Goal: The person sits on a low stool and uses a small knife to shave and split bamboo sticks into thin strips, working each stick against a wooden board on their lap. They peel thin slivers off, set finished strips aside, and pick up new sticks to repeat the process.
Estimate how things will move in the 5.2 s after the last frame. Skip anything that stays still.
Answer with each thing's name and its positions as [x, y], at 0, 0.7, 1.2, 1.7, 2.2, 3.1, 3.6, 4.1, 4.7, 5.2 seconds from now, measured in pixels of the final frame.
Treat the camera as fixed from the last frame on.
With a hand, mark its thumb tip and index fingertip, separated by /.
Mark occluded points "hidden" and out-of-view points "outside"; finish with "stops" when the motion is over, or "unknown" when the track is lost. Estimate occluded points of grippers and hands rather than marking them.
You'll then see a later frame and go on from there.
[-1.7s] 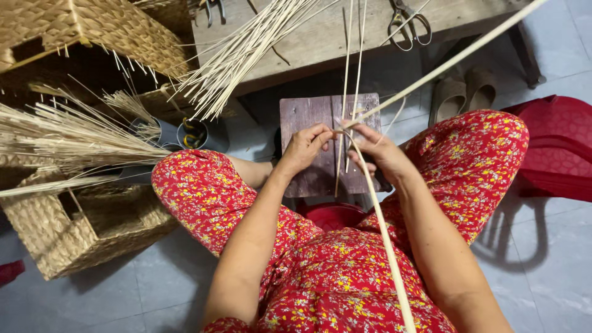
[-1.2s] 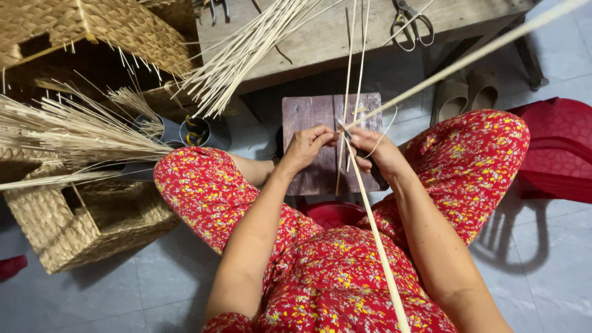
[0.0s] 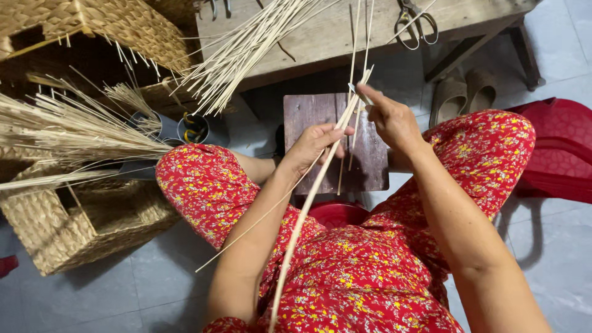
small black-handled knife: [372, 107] [351, 141] [338, 163] [420, 119] [497, 104] [387, 77] [483, 52] [426, 31] [376, 65] [319, 68]
wide flat bamboo strip: [291, 190] [289, 167] [279, 145] [302, 148] [279, 140] [337, 101] [297, 68] [325, 52] outside outside
long curved bamboo strip: [308, 202] [309, 172] [296, 150] [295, 155] [284, 144] [344, 109] [446, 65] [392, 54] [363, 44] outside
wispy bamboo shaving: hidden [352, 144] [312, 141] [411, 97] hidden hidden hidden hidden hidden hidden
left hand: [343, 130]/[354, 132] [318, 117]/[323, 120] [302, 103]/[303, 107] [330, 129]/[334, 136] [303, 103]/[309, 108] [365, 77]/[371, 87] [298, 29]/[303, 26] [333, 31]/[331, 28] [374, 3]/outside outside
right hand: [373, 108]/[363, 82] [358, 109]/[352, 109] [323, 158]/[316, 159] [420, 99]/[412, 104] [526, 80]/[512, 73] [373, 65]/[375, 71] [515, 9]/[514, 9] [413, 19]/[412, 17] [358, 55]/[357, 57] [300, 63]/[294, 67]

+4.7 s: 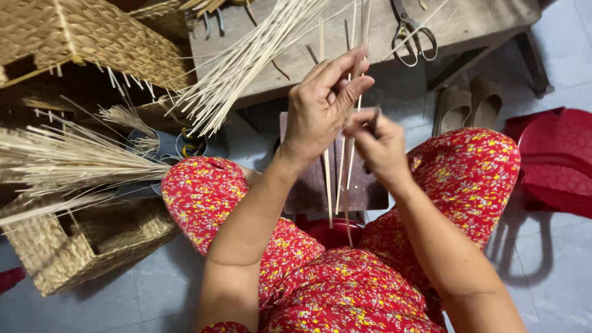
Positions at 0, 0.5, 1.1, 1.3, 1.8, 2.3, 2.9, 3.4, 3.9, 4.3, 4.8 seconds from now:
small black-handled knife: [373, 137] [293, 158] [310, 116] [304, 172] [443, 224] [350, 206] [308, 285] [251, 313] [254, 310] [254, 306] [239, 312]
long curved bamboo strip: [354, 120] [239, 86] [158, 59] [212, 100] [288, 132] [242, 173] [224, 187] [187, 213] [201, 217] [196, 215] [197, 206]
left hand: [366, 82]/[361, 50] outside outside outside outside outside unknown
right hand: [350, 125]/[348, 126] [267, 153]/[261, 153] [280, 134]/[287, 80] [269, 178]/[269, 171] [399, 235]/[392, 256] [306, 231]/[317, 254] [323, 236]/[279, 194] [262, 288]/[264, 168] [268, 281]/[265, 186] [267, 277]/[268, 188] [243, 283]/[240, 192]

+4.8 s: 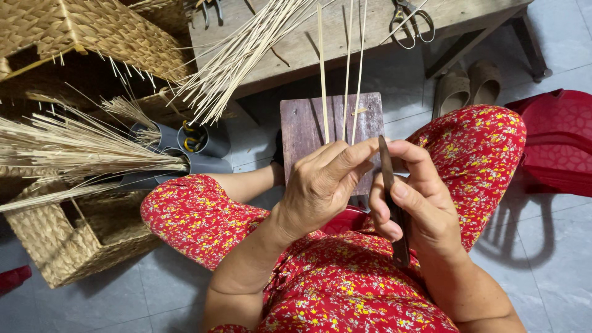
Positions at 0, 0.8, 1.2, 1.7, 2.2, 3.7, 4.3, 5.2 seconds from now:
small black-handled knife: [393, 201] [389, 195] [392, 193] [388, 192] [382, 186] [375, 186] [360, 217] [380, 179]
long curved bamboo strip: [376, 152] [373, 147] [375, 147] [370, 148] [364, 145] [386, 86] [344, 133] [360, 120]
left hand: [362, 165]/[376, 138] [360, 163]/[374, 138] [365, 159]/[372, 140] [366, 158]/[366, 144] [364, 150]/[362, 144] [371, 132]/[365, 98] [330, 51]/[336, 57] [342, 99]/[345, 87]
right hand: [398, 185]/[387, 148] [394, 177]/[386, 146] [399, 176]/[387, 144] [395, 175]/[382, 143] [385, 172]/[375, 142] [361, 156]/[351, 148] [339, 192]/[330, 189] [367, 147]/[365, 153]

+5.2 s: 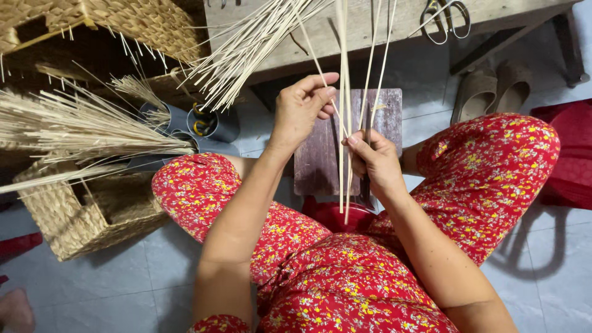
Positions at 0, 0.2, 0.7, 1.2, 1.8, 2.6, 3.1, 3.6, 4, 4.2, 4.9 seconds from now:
small black-handled knife: [366, 171] [380, 150] [385, 138] [357, 159] [418, 97] [449, 101] [451, 104] [443, 110] [442, 110] [436, 115] [434, 121]
long curved bamboo strip: [349, 111] [377, 104] [386, 62] [337, 72] [389, 25] [443, 48] [445, 50] [443, 54] [442, 52] [436, 56] [433, 63]
thin bamboo strip: [327, 90] [311, 106] outside hidden hidden hidden hidden hidden hidden hidden hidden
left hand: [331, 88]/[334, 76] [299, 53]/[307, 41] outside outside [391, 41]/[406, 7] [429, 66]/[451, 31] [429, 66]/[452, 33] [428, 70]/[447, 39] [426, 68]/[442, 42] [428, 67]/[440, 46] [424, 74]/[432, 61]
right hand: [354, 138]/[353, 144] [371, 128]/[369, 130] [373, 124]/[373, 121] [340, 149]/[339, 147] [433, 79]/[426, 46] [470, 83]/[465, 47] [470, 85]/[465, 49] [460, 92]/[456, 57] [457, 92]/[451, 59] [452, 96]/[446, 61] [450, 99]/[440, 68]

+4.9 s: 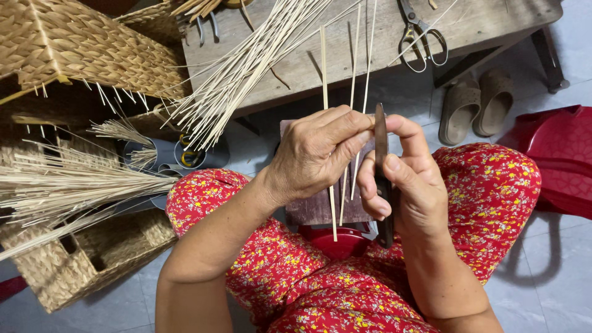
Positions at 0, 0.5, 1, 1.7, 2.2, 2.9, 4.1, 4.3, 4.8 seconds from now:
left hand: [366, 133]/[371, 122] [368, 135]/[373, 127] [366, 138]/[372, 130] [368, 136]/[374, 122] [367, 136]/[372, 124] [367, 135]/[374, 122] [364, 145]/[372, 130] [365, 145]/[373, 128] [370, 147]/[375, 137]
right hand: [394, 156]/[384, 121] [396, 161]/[386, 124] [395, 164]/[385, 126] [393, 166]/[385, 125] [393, 167]/[384, 126] [391, 164]/[384, 127] [401, 158]/[387, 131] [402, 158]/[389, 131] [402, 158]/[393, 137]

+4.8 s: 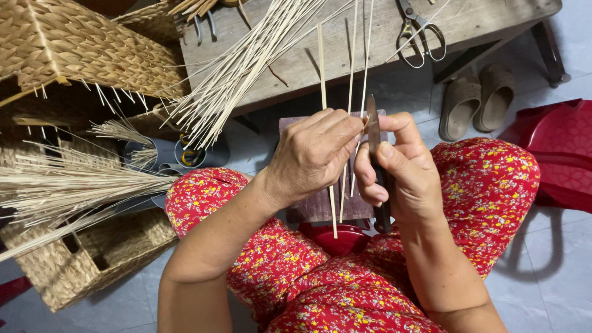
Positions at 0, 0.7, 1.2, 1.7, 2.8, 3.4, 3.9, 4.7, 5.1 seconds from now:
small black-handled knife: [377, 164] [378, 160] [378, 157] [369, 160] [372, 159] [353, 187] [336, 191] [407, 176] [366, 208]
long curved bamboo strip: [365, 120] [368, 120] [367, 119] [361, 125] [365, 130] [327, 144] [290, 142] [377, 192] [356, 171]
left hand: [357, 136]/[361, 125] [357, 138]/[362, 125] [361, 131]/[359, 116] [360, 125]/[349, 123] [366, 126]/[358, 128] [339, 96]/[331, 97] [222, 36]/[230, 41] [359, 243]/[380, 232] [351, 158]/[370, 150]
right hand: [388, 146]/[380, 125] [390, 139]/[383, 123] [388, 140]/[385, 126] [377, 141]/[376, 130] [381, 138]/[381, 130] [342, 145]/[332, 136] [308, 184]/[309, 183] [427, 141]/[411, 148] [359, 174]/[351, 194]

